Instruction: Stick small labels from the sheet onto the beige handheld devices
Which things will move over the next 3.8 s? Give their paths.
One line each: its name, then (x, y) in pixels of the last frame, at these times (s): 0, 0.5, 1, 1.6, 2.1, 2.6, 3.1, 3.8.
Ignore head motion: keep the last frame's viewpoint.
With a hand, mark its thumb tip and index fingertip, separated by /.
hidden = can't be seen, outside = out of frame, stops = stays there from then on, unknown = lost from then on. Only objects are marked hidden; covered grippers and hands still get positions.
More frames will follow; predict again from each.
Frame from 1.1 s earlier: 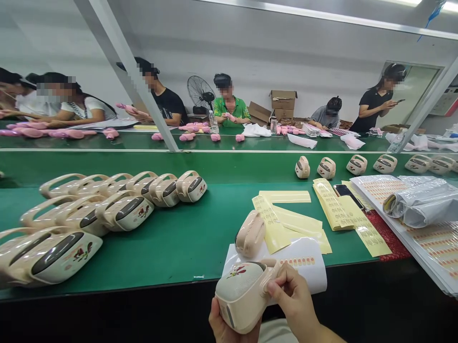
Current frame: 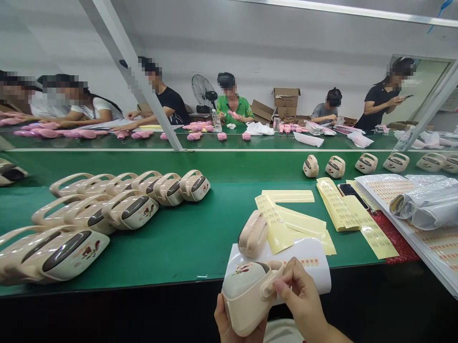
beige handheld device: (248, 295) (247, 297) (250, 295) (260, 301) (259, 299) (262, 308) (232, 297) (238, 289)
left hand: (227, 292)/(237, 273) (222, 296)/(229, 280) (230, 295)/(243, 275) (261, 336)/(262, 270) (258, 339)/(260, 269) outside/(254, 275) (207, 290)/(230, 266) (215, 279)/(233, 266)
right hand: (275, 282)/(279, 294) (271, 287)/(272, 301) (271, 272)/(277, 263) (269, 284)/(264, 273) (273, 289)/(258, 289) (266, 257)/(261, 251) (268, 288)/(257, 265) (270, 281)/(255, 280)

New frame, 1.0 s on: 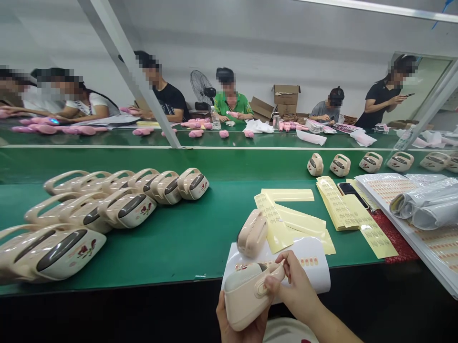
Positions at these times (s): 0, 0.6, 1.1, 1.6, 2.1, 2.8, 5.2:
beige handheld device: (249, 294) (259, 300) (257, 299) (261, 307) (229, 300) (234, 292) (307, 166)
left hand: (229, 294)/(242, 274) (261, 336)/(261, 269) (258, 339)/(259, 269) outside/(253, 275) (205, 290)/(229, 266) (214, 279)/(232, 266) unknown
right hand: (270, 271)/(276, 263) (269, 284)/(263, 273) (272, 289)/(258, 290) (265, 257)/(261, 250) (268, 289)/(257, 265) (269, 281)/(254, 280) (233, 212)/(237, 178)

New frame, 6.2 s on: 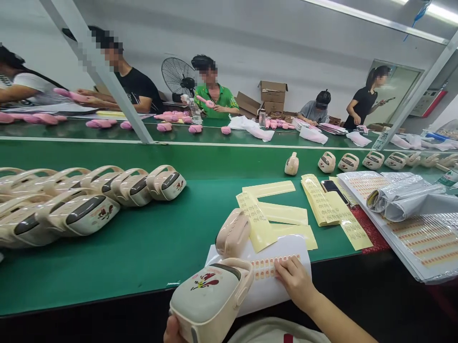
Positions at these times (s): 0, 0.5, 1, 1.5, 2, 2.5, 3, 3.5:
beige handheld device: (211, 298) (223, 296) (226, 296) (224, 298) (228, 302) (242, 302) stops
left hand: (153, 318)/(193, 281) (185, 307)/(208, 283) (199, 304)/(202, 289) (190, 306)/(206, 284) (194, 303)/(216, 285) (242, 337)/(238, 269) stops
right hand: (277, 272)/(269, 267) (268, 272)/(270, 281) (251, 279)/(255, 287) (247, 280)/(251, 291) (263, 257)/(264, 254) (244, 287)/(241, 268) (250, 286)/(241, 279) (258, 289)/(242, 259)

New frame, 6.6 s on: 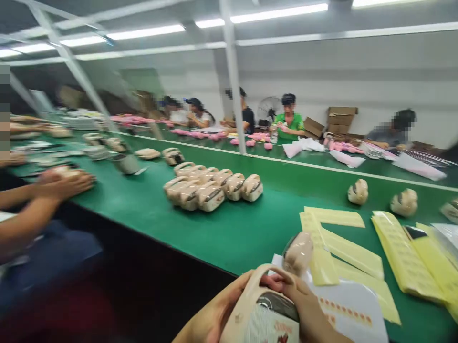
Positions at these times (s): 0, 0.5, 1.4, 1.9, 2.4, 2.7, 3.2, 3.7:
beige handheld device: (263, 310) (271, 316) (283, 327) (282, 324) (282, 325) (281, 325) outside outside
right hand: (273, 280)/(263, 275) (331, 325)/(323, 308) (310, 332)/outside (308, 326)/outside (319, 319)/(313, 321) (310, 309)/(315, 298) (309, 332)/(308, 314) (316, 342)/outside

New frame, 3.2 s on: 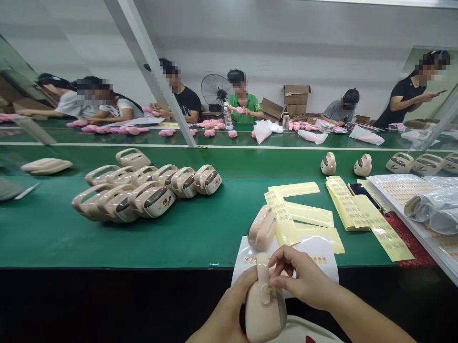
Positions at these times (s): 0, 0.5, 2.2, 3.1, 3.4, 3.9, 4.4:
beige handheld device: (265, 303) (264, 304) (279, 255) (312, 164) stops
beige handheld device: (208, 179) (208, 179) (208, 179) (224, 177) (246, 211) (238, 251) (232, 285)
right hand: (269, 283)/(267, 270) (275, 287)/(267, 295) (295, 222)/(294, 235) (258, 171)/(258, 153) (252, 177)/(253, 184) (280, 259)/(277, 248) (281, 269)/(281, 276)

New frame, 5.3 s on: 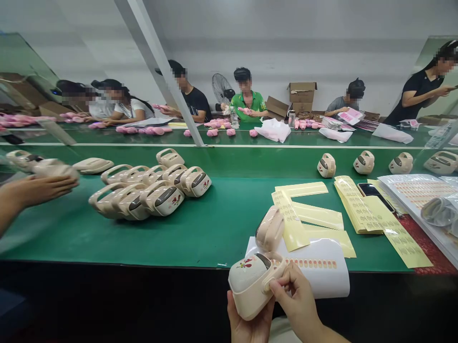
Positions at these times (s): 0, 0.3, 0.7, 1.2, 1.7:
beige handheld device: (254, 284) (255, 285) (253, 289) (268, 292) (270, 299)
left hand: (231, 290)/(248, 272) (230, 292)/(250, 272) (243, 314)/(240, 268) (267, 332)/(259, 265) (269, 331)/(263, 271)
right hand: (270, 281)/(277, 293) (270, 283)/(279, 279) (286, 254)/(288, 249) (275, 271)/(278, 256) (280, 277)/(280, 272)

